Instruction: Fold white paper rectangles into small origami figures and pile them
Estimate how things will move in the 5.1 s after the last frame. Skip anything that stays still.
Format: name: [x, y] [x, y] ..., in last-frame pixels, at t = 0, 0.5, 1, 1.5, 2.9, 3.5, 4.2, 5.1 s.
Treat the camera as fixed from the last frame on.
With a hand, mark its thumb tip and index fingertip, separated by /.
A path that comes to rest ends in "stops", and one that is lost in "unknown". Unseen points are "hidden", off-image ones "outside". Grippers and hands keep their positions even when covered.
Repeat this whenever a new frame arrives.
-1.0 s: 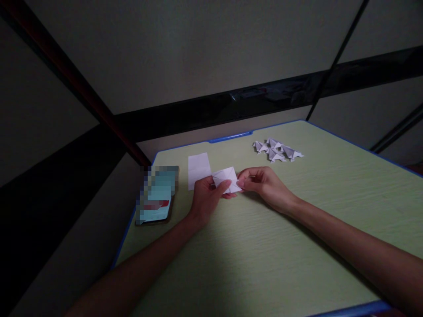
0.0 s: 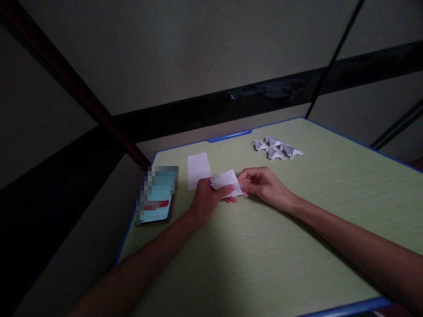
left hand: [237, 187]/[235, 188] [233, 182]/[233, 186] [233, 185]/[234, 187] [231, 181]/[235, 186] [226, 175]/[224, 191] [231, 178]/[231, 193] [232, 180]/[234, 188] [239, 187]/[237, 186]
right hand: [235, 190]/[238, 188] [234, 186]/[238, 191] [233, 189]/[239, 191] [236, 184]/[246, 188] [230, 194]/[238, 193] [232, 183]/[242, 187] [236, 184]/[243, 176] [237, 181]/[242, 178]

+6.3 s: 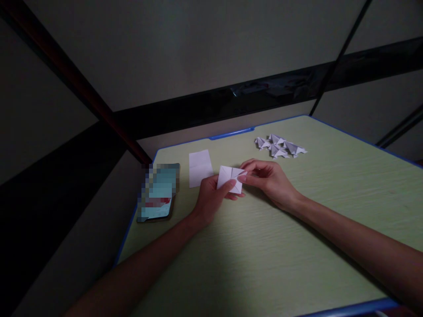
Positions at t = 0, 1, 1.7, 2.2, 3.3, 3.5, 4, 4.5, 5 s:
left hand: [238, 180]/[239, 179] [236, 181]/[237, 182] [238, 182]/[242, 186] [235, 179]/[237, 179] [237, 181]/[239, 187] [238, 182]/[238, 187] [235, 176]/[239, 180] [239, 184]/[242, 190] [242, 185]/[241, 191]
right hand: [240, 180]/[245, 178] [241, 180]/[242, 181] [245, 185]/[241, 189] [237, 181]/[245, 186] [236, 182]/[243, 188] [236, 182]/[243, 188] [237, 180]/[241, 181] [242, 182]/[241, 184] [238, 182]/[240, 180]

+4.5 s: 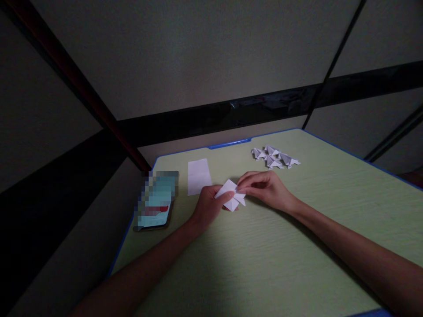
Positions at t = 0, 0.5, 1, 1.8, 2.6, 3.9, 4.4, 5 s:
right hand: [239, 192]/[238, 193] [235, 191]/[237, 189] [237, 189]/[239, 189] [231, 190]/[238, 190] [230, 201]/[241, 202] [238, 186]/[239, 181] [238, 190]/[238, 180] [236, 191]/[241, 192]

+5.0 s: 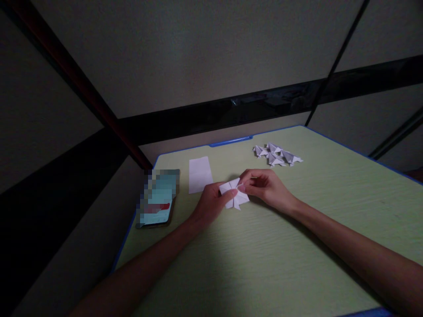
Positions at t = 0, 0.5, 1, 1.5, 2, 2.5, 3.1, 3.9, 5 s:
left hand: [238, 191]/[236, 198] [238, 190]/[241, 192] [236, 189]/[240, 188] [234, 190]/[235, 193] [235, 189]/[236, 194] [235, 187]/[235, 191] [235, 186]/[236, 189] [237, 188]/[237, 192] [239, 194]/[238, 198]

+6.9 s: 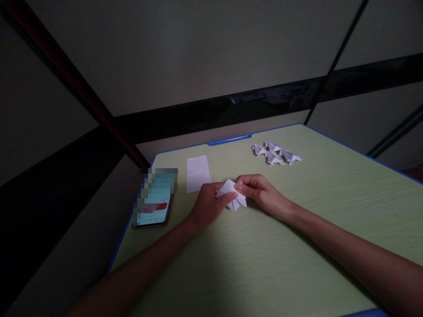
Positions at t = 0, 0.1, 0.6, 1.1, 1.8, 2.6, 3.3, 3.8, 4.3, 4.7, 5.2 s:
folded white origami paper: [232, 195] [234, 194] [230, 181] [236, 189] [234, 186] [235, 186] [237, 188] [238, 187] [237, 186] [241, 187] [242, 187]
left hand: [239, 194]/[237, 199] [241, 196]/[238, 201] [230, 185]/[229, 181] [221, 198]/[238, 196] [221, 194]/[234, 195] [225, 199]/[241, 198] [226, 202]/[240, 198] [235, 205]/[244, 200] [252, 222]/[246, 197] [250, 227]/[245, 197] [243, 223]/[245, 198]
right hand: [233, 187]/[241, 196] [237, 186]/[242, 196] [239, 181]/[242, 186] [240, 197]/[239, 198] [241, 186]/[240, 192] [240, 188]/[240, 193] [240, 195]/[243, 195] [245, 191]/[242, 194] [253, 193]/[243, 198] [255, 188]/[243, 194] [256, 197]/[244, 193]

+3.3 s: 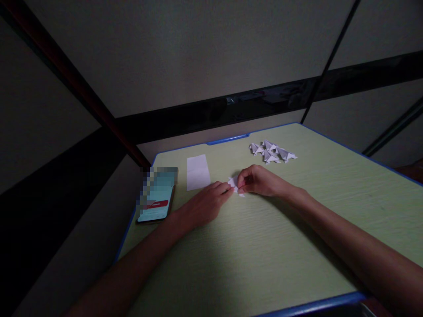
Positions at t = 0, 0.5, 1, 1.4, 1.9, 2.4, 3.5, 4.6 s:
folded white origami paper: [235, 186] [235, 185] [234, 183] [238, 185] [239, 184] [237, 182] [224, 190] [230, 190]
left hand: [224, 199]/[237, 195] [232, 202]/[241, 197] [248, 217]/[243, 194] [246, 222]/[241, 194] [239, 219]/[242, 195] [238, 218]/[243, 195] [220, 192]/[215, 189] [225, 195]/[229, 199]
right hand: [237, 193]/[240, 192] [242, 188]/[239, 191] [249, 190]/[240, 195] [251, 185]/[240, 191] [252, 194]/[241, 190] [251, 186]/[240, 188] [235, 230]/[225, 200] [236, 231]/[226, 201]

